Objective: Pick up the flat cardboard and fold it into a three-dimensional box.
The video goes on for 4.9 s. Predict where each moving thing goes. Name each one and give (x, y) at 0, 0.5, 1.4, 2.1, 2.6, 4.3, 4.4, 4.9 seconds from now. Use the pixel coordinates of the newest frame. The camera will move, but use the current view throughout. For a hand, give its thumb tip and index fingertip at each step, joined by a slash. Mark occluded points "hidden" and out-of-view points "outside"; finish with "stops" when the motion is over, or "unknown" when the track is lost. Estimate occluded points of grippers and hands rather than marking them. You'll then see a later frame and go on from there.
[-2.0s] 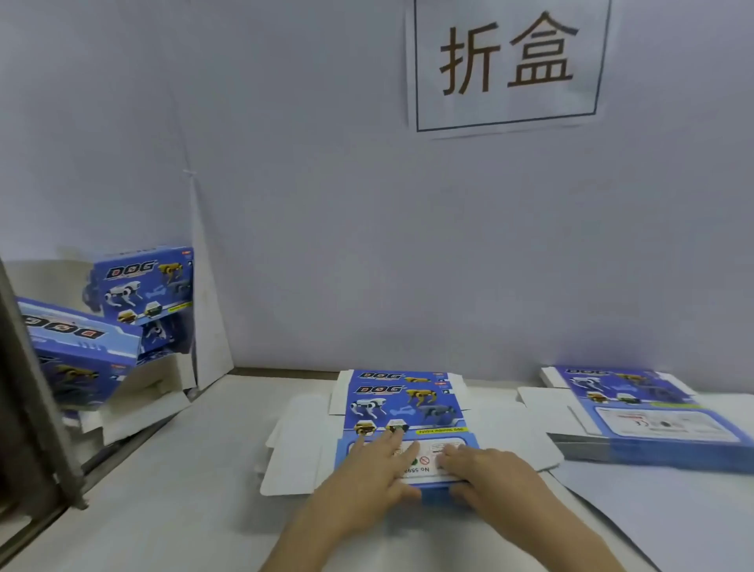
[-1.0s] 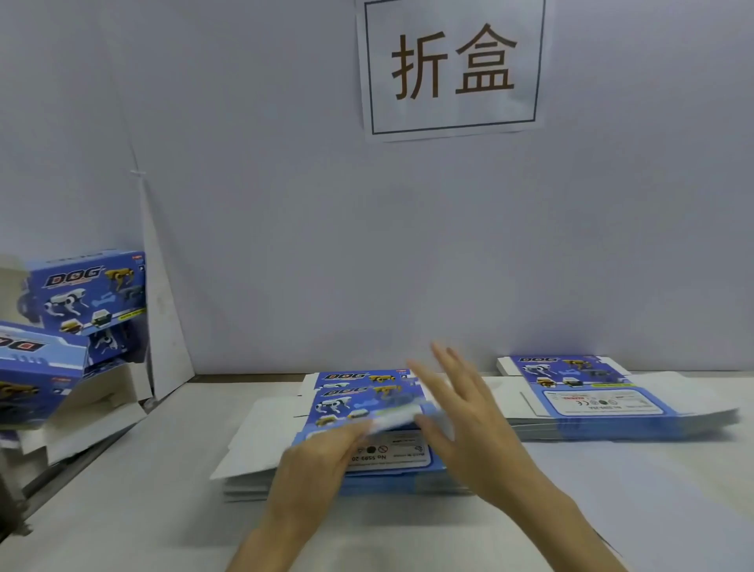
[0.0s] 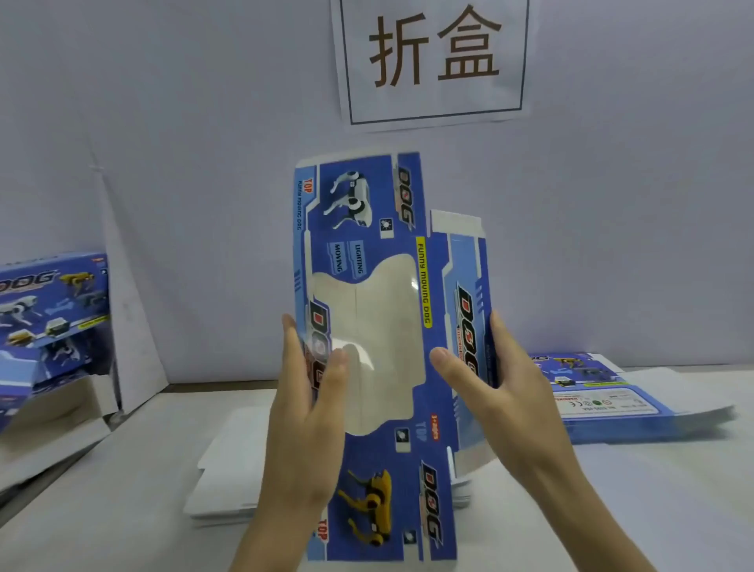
blue DOG toy cardboard box: (386, 351) (412, 359) (424, 369) (412, 371) (444, 316) hidden hidden (454, 365)
left hand: (342, 350)/(296, 297) (367, 381)/(347, 344) (391, 392)/(350, 354) (370, 389)/(341, 358) (403, 384)/(338, 318) unknown
right hand: (435, 352)/(463, 300) (457, 367)/(437, 363) (471, 365)/(457, 342) (457, 370)/(451, 352) (456, 339)/(456, 323) unknown

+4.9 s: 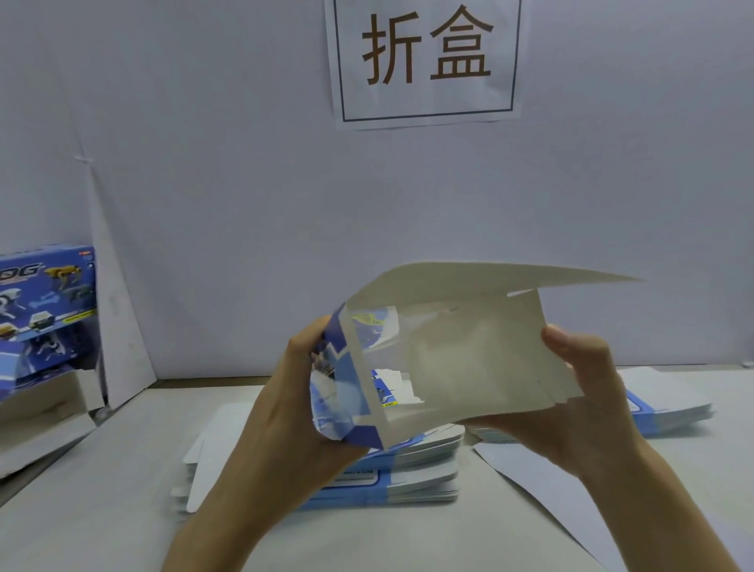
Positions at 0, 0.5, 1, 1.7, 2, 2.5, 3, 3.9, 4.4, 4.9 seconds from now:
blue DOG toy cardboard box: (436, 360) (422, 375) (413, 369) (426, 350) (410, 358) (375, 369) (380, 375) (407, 323) (363, 345) (368, 372)
right hand: (560, 345)/(468, 328) (464, 364)/(461, 391) (456, 364)/(453, 394) (488, 361)/(498, 404) (476, 365)/(496, 411) (442, 366)/(468, 412) (440, 357)/(460, 397) (445, 357)/(439, 378) (468, 328)/(474, 381) (446, 378)/(438, 373)

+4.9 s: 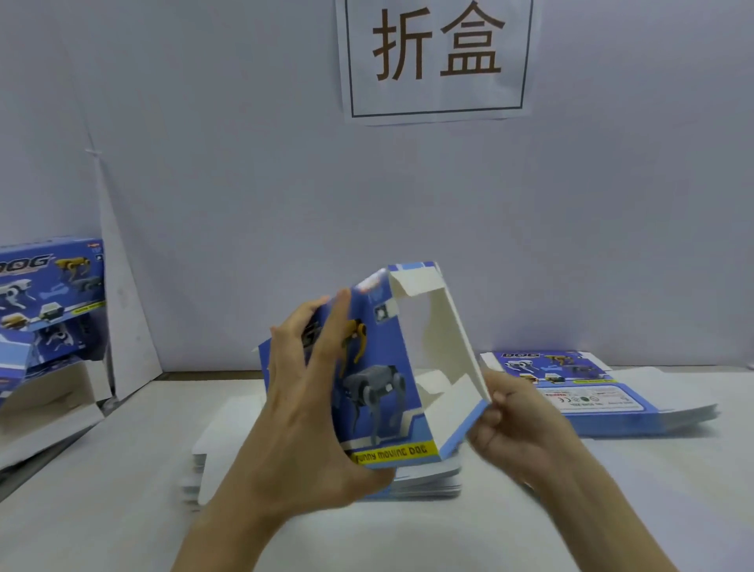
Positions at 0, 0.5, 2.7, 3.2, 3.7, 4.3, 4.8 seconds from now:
blue DOG toy cardboard box: (377, 366) (361, 351) hidden (370, 381) (357, 385) (354, 395) (354, 363)
left hand: (416, 427)/(343, 279) (404, 447)/(330, 267) unknown
right hand: (454, 373)/(445, 368) (515, 318)/(494, 315) unknown

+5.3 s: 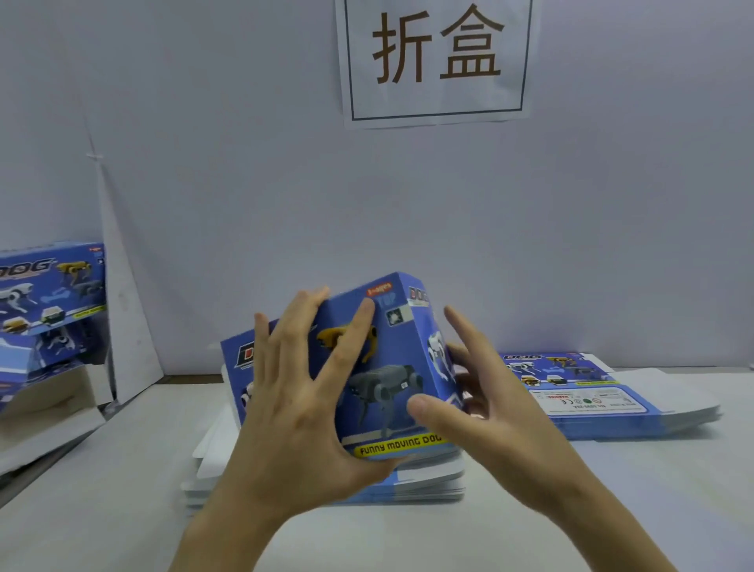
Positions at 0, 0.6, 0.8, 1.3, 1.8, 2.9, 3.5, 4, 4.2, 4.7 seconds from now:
blue DOG toy cardboard box: (351, 372) (375, 329) (397, 371) (399, 394) (376, 392) (403, 401) (392, 400) (404, 404) (408, 392) (400, 374)
left hand: (412, 441)/(363, 299) (367, 366)/(264, 294) (385, 403)/(330, 297) (331, 354)/(333, 337) (313, 347)/(317, 338) (340, 352)/(351, 363) (305, 353)/(307, 357) (329, 364)/(349, 387) (357, 350)/(358, 328) (447, 468)/(340, 322)
right hand: (410, 409)/(435, 298) (454, 375)/(467, 305) (492, 337)/(475, 304) (473, 348)/(468, 346) (505, 368)/(502, 290) (470, 358)/(469, 359) (462, 362)/(461, 355) (473, 362)/(462, 354) (471, 373)/(481, 316) (466, 361)/(466, 367)

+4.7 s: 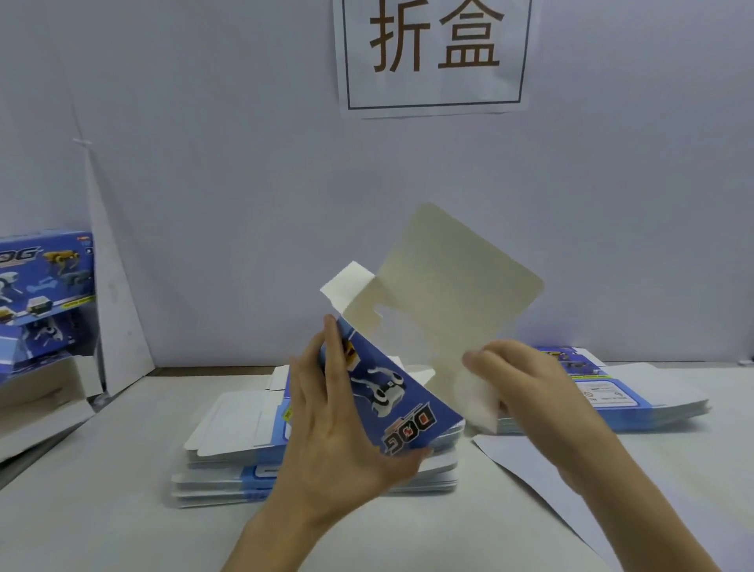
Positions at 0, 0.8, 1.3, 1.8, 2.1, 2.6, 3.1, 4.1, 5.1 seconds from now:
blue DOG toy cardboard box: (395, 366) (398, 388) (393, 385) (388, 396) (388, 397) (353, 357) (388, 354) (374, 358) (388, 344)
left hand: (441, 460)/(333, 313) (428, 479)/(370, 307) (413, 472)/(380, 323) (421, 479)/(398, 337) (419, 479)/(397, 336) (407, 408)/(284, 284) (359, 364)/(357, 329) (343, 355)/(349, 358) (344, 367)/(365, 376)
right hand: (461, 354)/(461, 360) (469, 352)/(446, 367) (500, 338)/(506, 314) (538, 307)/(511, 302) (519, 328)/(499, 309) (472, 343)/(491, 288) (434, 407)/(427, 313) (413, 384)/(434, 321) (418, 382)/(446, 303)

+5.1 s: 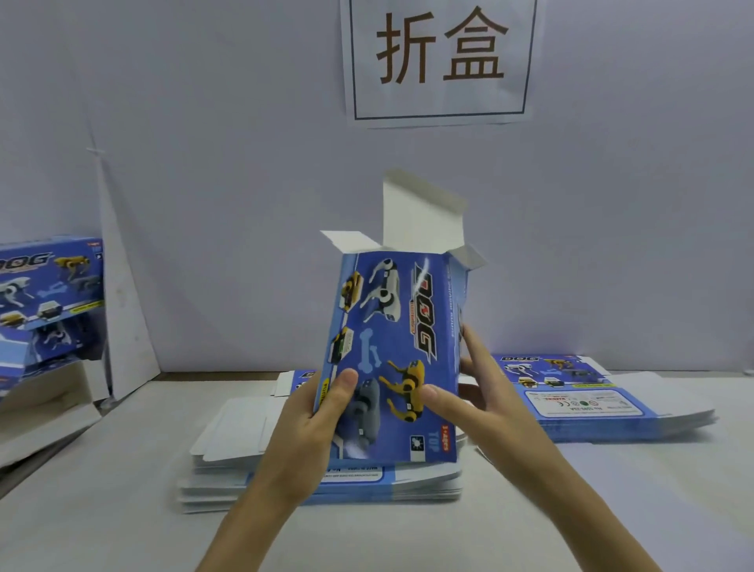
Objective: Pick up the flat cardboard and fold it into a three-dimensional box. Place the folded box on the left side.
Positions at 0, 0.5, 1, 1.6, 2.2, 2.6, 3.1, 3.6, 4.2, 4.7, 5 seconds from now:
blue DOG toy cardboard box: (395, 351) (422, 368) (408, 388) (366, 324) outside hidden hidden hidden hidden hidden hidden
blue DOG toy cardboard box: hidden hidden hidden (306, 424) (306, 424) (329, 418) (327, 254) (418, 303) (436, 304) (431, 339) (431, 336)
left hand: (352, 374)/(371, 383) (352, 431)/(335, 335) (336, 380)/(323, 344) (314, 409)/(306, 322) (231, 301)/(228, 280) (326, 445)/(332, 406) (247, 314)/(255, 307) (321, 326)/(310, 277) (391, 364)/(365, 313) (379, 384)/(342, 343) (345, 363)/(346, 339)
right hand: (424, 390)/(451, 312) (411, 421)/(400, 408) (423, 428)/(411, 424) (415, 399)/(422, 333) (375, 450)/(368, 405) (382, 455)/(378, 405) (476, 353)/(493, 303) (504, 310)/(513, 277) (414, 365)/(414, 313) (441, 370)/(437, 357) (463, 359)/(444, 346)

